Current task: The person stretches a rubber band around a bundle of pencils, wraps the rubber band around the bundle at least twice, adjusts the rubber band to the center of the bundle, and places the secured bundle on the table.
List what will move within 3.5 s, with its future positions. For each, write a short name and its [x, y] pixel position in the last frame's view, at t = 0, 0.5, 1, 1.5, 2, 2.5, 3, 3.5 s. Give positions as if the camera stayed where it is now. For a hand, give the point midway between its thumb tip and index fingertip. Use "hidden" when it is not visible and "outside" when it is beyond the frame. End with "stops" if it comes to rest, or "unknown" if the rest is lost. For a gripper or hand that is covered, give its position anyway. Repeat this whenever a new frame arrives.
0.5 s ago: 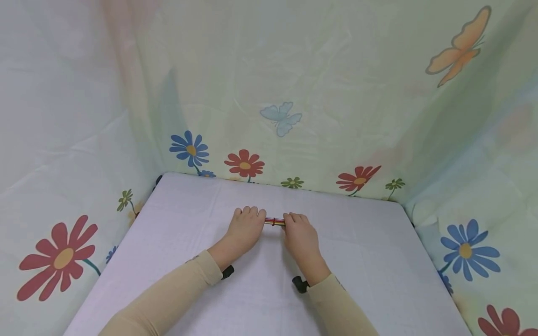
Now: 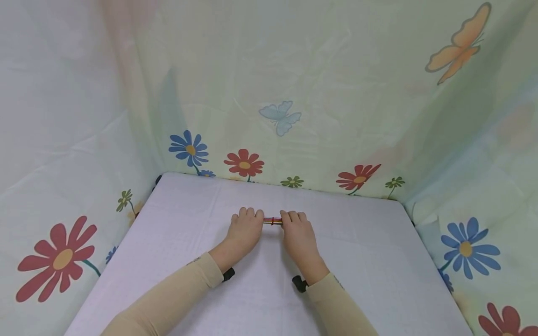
bundle of colored pencils with rubber band: [272, 221] [272, 222] [272, 221] [273, 220] [270, 219] [272, 221] [270, 224] [269, 235]
right hand: [295, 220] [294, 222] [295, 225] [292, 221] [291, 221] [294, 224] [294, 225] [295, 236]

